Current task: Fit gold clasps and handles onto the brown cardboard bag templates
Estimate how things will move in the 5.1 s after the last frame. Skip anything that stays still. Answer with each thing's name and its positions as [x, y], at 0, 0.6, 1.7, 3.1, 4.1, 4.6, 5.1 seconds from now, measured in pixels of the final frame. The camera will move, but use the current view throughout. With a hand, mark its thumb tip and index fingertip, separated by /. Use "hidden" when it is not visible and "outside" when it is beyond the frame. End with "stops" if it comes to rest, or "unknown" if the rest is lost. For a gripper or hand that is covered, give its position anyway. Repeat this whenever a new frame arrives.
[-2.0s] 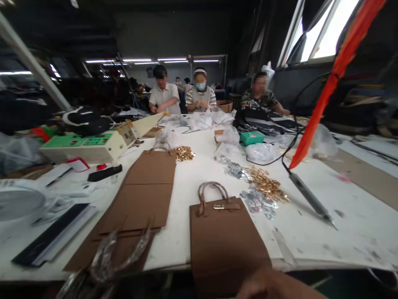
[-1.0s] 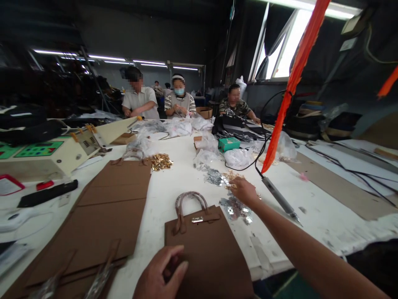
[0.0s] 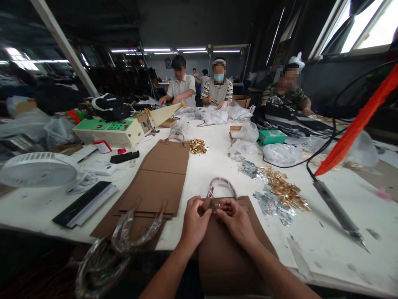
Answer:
brown bag template with handles: [229, 248] [224, 256] [221, 254] [247, 222] [240, 237] stops
gold clasp: [217, 207] [210, 219] [204, 217] hidden hidden hidden hidden
left hand: [208, 209]/[206, 209] [202, 213]/[205, 214] [199, 214]/[203, 209] [234, 210]/[239, 204] [262, 196]/[259, 205] [244, 212]/[242, 201] [249, 211]/[241, 200]
right hand: [218, 209]/[220, 204] [211, 220]/[210, 219] [206, 221]/[205, 217] [265, 164]/[262, 164] [246, 217]/[240, 214] [256, 206]/[253, 205] [261, 209]/[260, 210]

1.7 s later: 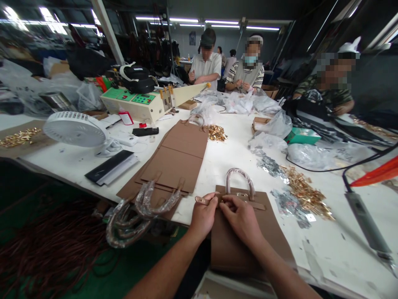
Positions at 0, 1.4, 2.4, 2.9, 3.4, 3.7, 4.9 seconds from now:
brown bag template with handles: [243, 237] [280, 214] [263, 226] [262, 227] [262, 227] [263, 228] hidden
left hand: [217, 196]/[220, 193] [257, 200]/[263, 196] [292, 192]/[282, 200] [263, 204]/[260, 193] [268, 205]/[260, 193] [268, 203]/[265, 194] unknown
right hand: [224, 204]/[222, 201] [292, 162]/[287, 162] [264, 209]/[258, 205] [278, 201]/[273, 200] [283, 205]/[281, 206] [282, 205]/[280, 205] outside

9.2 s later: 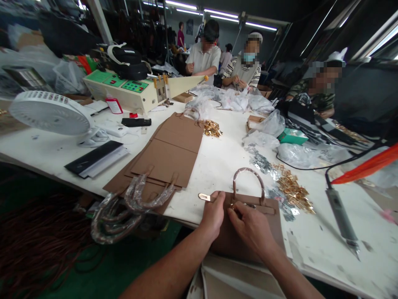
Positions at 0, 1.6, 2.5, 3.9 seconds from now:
brown bag template with handles: [243, 233] [249, 222] [279, 215] [249, 232]
left hand: [225, 192]/[226, 200] [228, 188]/[229, 191] [264, 209]/[276, 202] [288, 200]/[282, 197]
right hand: [231, 210]/[236, 220] [233, 201]/[232, 203] [270, 161]/[273, 161] [249, 216]/[247, 202]

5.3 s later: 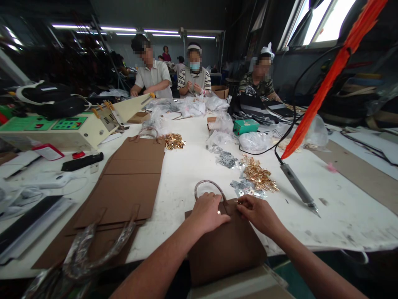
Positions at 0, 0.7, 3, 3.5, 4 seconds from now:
brown bag template with handles: [224, 245] [223, 245] [224, 276] [206, 241] [204, 221]
right hand: [239, 206]/[237, 205] [243, 214]/[240, 213] [257, 244]/[259, 217] [224, 203]/[231, 212] [258, 197]/[256, 202]

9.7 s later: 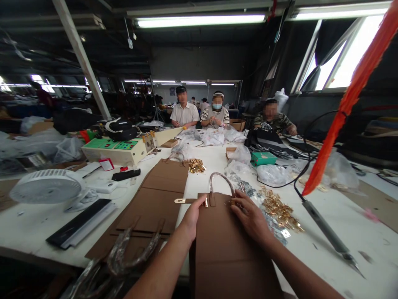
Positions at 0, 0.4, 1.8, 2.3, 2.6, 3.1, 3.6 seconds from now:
brown bag template with handles: [229, 245] [232, 247] [232, 247] [231, 247] [230, 246] [233, 249] [234, 254]
gold clasp: [237, 203] [228, 204] [228, 206] [231, 203] [231, 203] [230, 201] hidden
right hand: [234, 206]/[231, 204] [232, 206]/[229, 208] [233, 209]/[228, 209] [236, 207]/[231, 207] [236, 207]/[230, 206] [231, 209]/[233, 215] [231, 214]/[234, 219]

